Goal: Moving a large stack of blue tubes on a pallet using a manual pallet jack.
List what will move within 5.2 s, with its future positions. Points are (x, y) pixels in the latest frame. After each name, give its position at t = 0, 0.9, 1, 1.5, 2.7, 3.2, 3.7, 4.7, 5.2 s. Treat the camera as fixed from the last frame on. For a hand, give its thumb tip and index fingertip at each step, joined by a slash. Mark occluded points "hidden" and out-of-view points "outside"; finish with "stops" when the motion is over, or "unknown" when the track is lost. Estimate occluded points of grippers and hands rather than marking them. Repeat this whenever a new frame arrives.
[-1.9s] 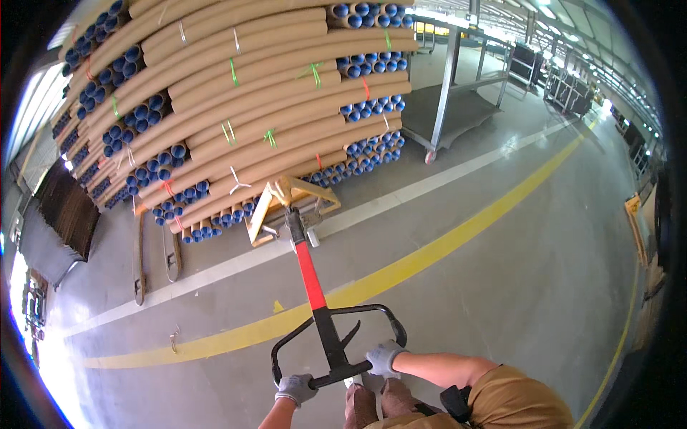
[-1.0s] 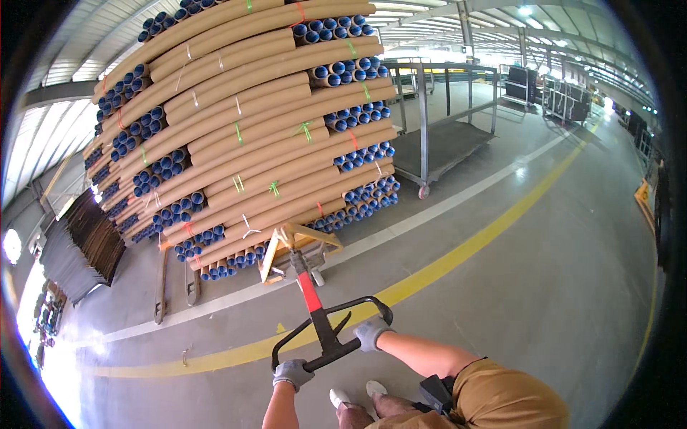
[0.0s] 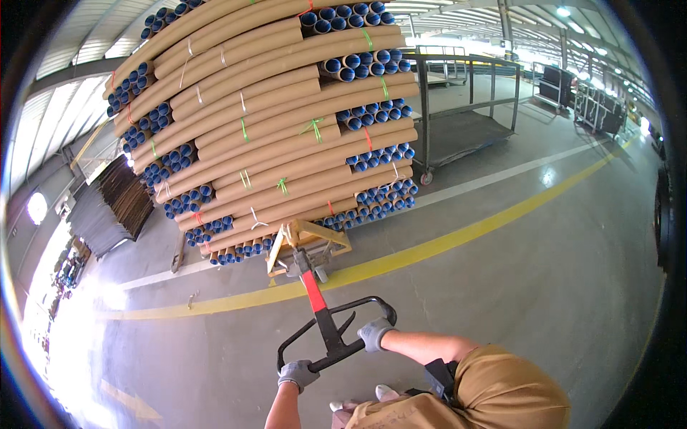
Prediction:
yellow pallet jack with red and black handle: (304, 263) (316, 260) (318, 253) (317, 254) (320, 235) (303, 266) (297, 285) (339, 238) (344, 248)
stack of brown cardboard tubes with blue insides: (263, 127) (284, 131) (283, 127) (285, 124) (288, 115) (324, 94) (310, 101) (320, 133) (319, 133)
left hand: (318, 373)/(311, 370) (348, 366)/(341, 366) (356, 359)/(349, 360) (364, 357)/(356, 360) (370, 336)/(363, 339) (340, 400)/(339, 398) (347, 428)/(343, 426) (375, 311)/(373, 316) (390, 298)/(389, 299)
right hand: (369, 346)/(367, 340) (392, 322)/(389, 320) (398, 313)/(394, 312) (402, 311)/(398, 310) (372, 145)/(371, 140) (387, 79)/(397, 61) (387, 78)/(396, 62) (405, 265)/(398, 267) (407, 252)/(399, 252)

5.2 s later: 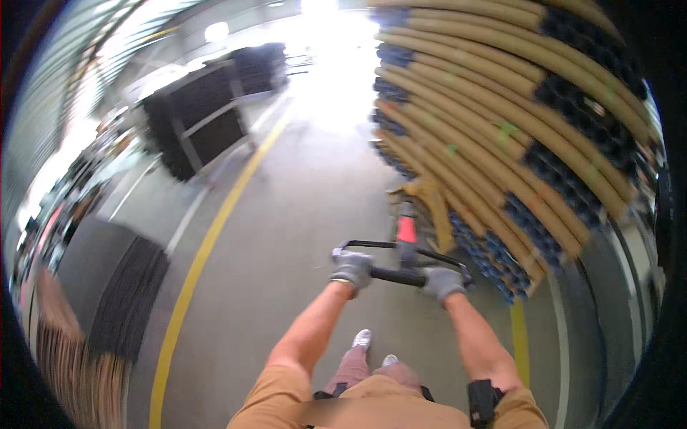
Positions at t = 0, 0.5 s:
yellow pallet jack with red and black handle: (407, 212) (430, 248)
stack of brown cardboard tubes with blue insides: (499, 134) (512, 149)
left hand: (367, 270)/(367, 271) (402, 307)/(402, 303)
right hand: (423, 286)/(425, 280) (458, 324)/(463, 312)

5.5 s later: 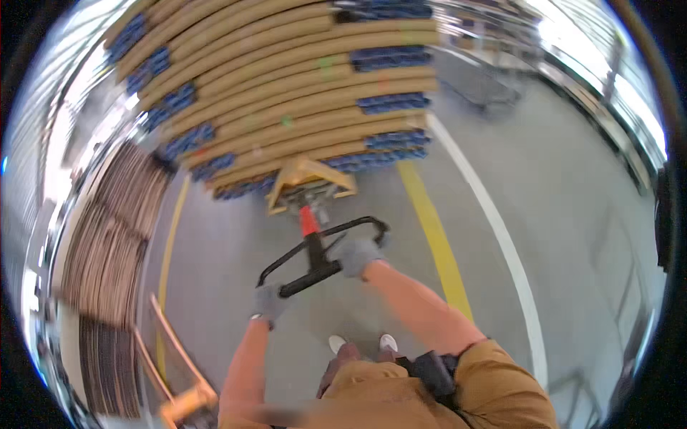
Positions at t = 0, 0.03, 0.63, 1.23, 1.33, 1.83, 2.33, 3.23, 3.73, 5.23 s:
yellow pallet jack with red and black handle: (307, 209) (314, 203) (345, 218) (368, 255) (380, 261) (386, 314) (380, 352) (332, 353) (352, 348) (363, 415)
stack of brown cardboard tubes with blue insides: (290, 86) (294, 86) (287, 86) (290, 113) (301, 113) (320, 134) (345, 207) (266, 187) (298, 193) (358, 320)
left hand: (285, 298)/(280, 295) (294, 297)/(288, 294) (365, 275)/(363, 270) (394, 314)/(391, 309) (400, 318)/(396, 311) (410, 373)/(403, 361) (363, 420)/(355, 411) (276, 405)/(270, 396) (339, 409)/(335, 402) outside
right hand: (340, 262)/(336, 259) (354, 263)/(346, 259) (427, 253)/(425, 244) (460, 285)/(461, 277) (468, 292)/(469, 281) (473, 345)/(477, 333) (432, 407)/(432, 398) (362, 419)/(365, 413) (428, 414)/(437, 408) outside

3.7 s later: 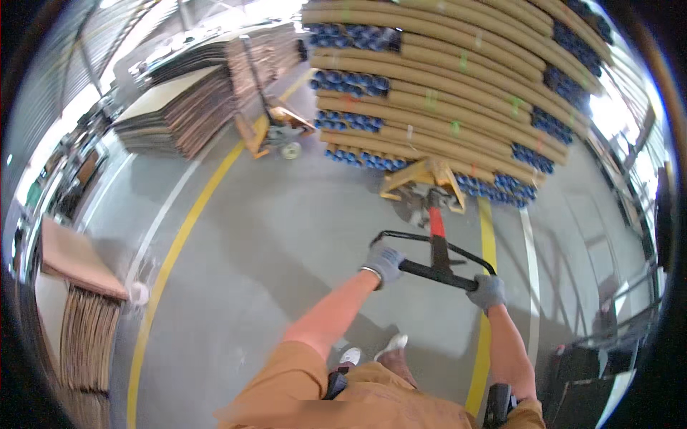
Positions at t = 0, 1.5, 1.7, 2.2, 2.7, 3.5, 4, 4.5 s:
yellow pallet jack with red and black handle: (435, 204) (439, 251) (438, 247) (432, 246) (435, 249) (439, 255) (433, 254) (426, 255)
stack of brown cardboard tubes with blue insides: (451, 91) (484, 126) (483, 123) (471, 119) (480, 123) (486, 126) (477, 125) (466, 128)
left hand: (400, 269)/(397, 264) (359, 309)/(356, 304) (348, 309)/(343, 303) (350, 312)/(346, 304) (365, 311)/(361, 303) (367, 311)/(364, 306) (348, 315)/(346, 308) (379, 323)/(375, 318)
right hand: (470, 288)/(476, 286) (439, 334)/(443, 329) (429, 332)/(433, 328) (431, 333)/(434, 329) (446, 330)/(449, 326) (447, 334)/(452, 330) (428, 333)/(434, 326) (457, 335)/(464, 330)

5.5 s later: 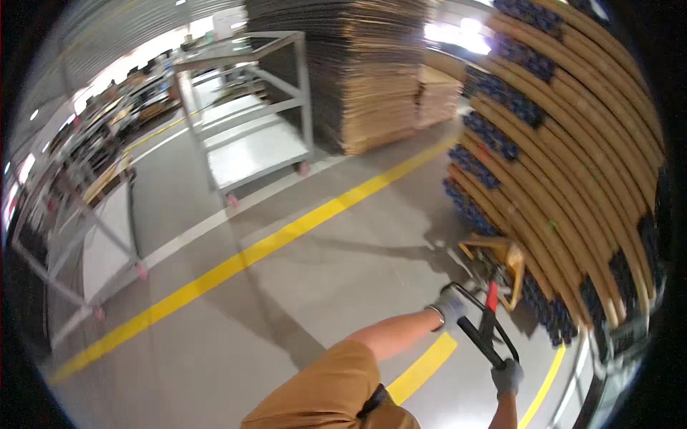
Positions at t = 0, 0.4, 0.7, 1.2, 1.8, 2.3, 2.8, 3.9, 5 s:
yellow pallet jack with red and black handle: (494, 281) (521, 297) (545, 318) (526, 269) (521, 170) (542, 164) (537, 161) (535, 175) (527, 192)
stack of brown cardboard tubes with blue insides: (558, 172) (591, 202) (612, 234) (589, 177) (542, 115) (564, 130) (556, 127) (547, 126) (537, 126)
left hand: (455, 316)/(457, 311) (451, 340)/(450, 337) (478, 359)/(478, 353) (455, 309)/(454, 302) (497, 191)/(493, 188) (520, 172)/(517, 171) (520, 175)/(518, 175) (530, 201)/(530, 200) (525, 219)/(523, 214)
right hand: (497, 368)/(502, 369) (500, 381)/(506, 380) (520, 393)/(521, 391) (511, 348)/(513, 351) (529, 207)/(529, 206) (542, 194)/(543, 195) (535, 188)/(538, 193) (544, 215)/(547, 214) (537, 228)/(538, 222)

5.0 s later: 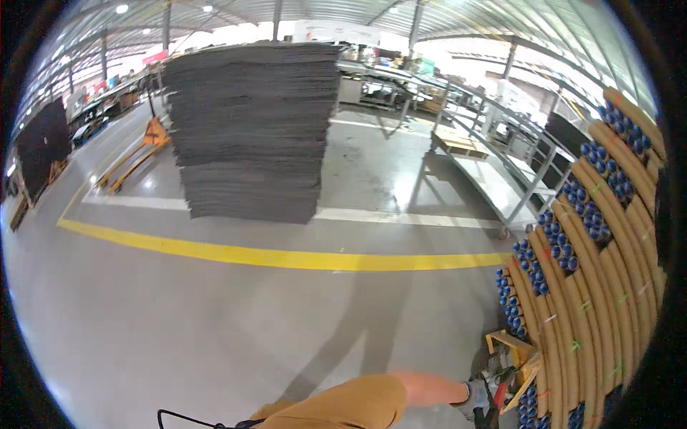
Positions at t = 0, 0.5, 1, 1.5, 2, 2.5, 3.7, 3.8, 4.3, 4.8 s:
yellow pallet jack with red and black handle: (507, 381) (480, 396) (437, 425) (382, 420) (384, 417) (380, 426) (390, 427) (408, 428) outside outside
stack of brown cardboard tubes with blue insides: (585, 284) (573, 298) (564, 319) (560, 374) (549, 364) (545, 385) (555, 351) (568, 336) (552, 350) (518, 350)
left hand: (470, 416)/(477, 406) (432, 427)/(444, 418) outside (284, 428)/(296, 420) (285, 428)/(301, 421) (275, 420)/(291, 412) outside outside outside outside
right hand: outside/(488, 428) outside outside outside outside outside outside outside outside outside

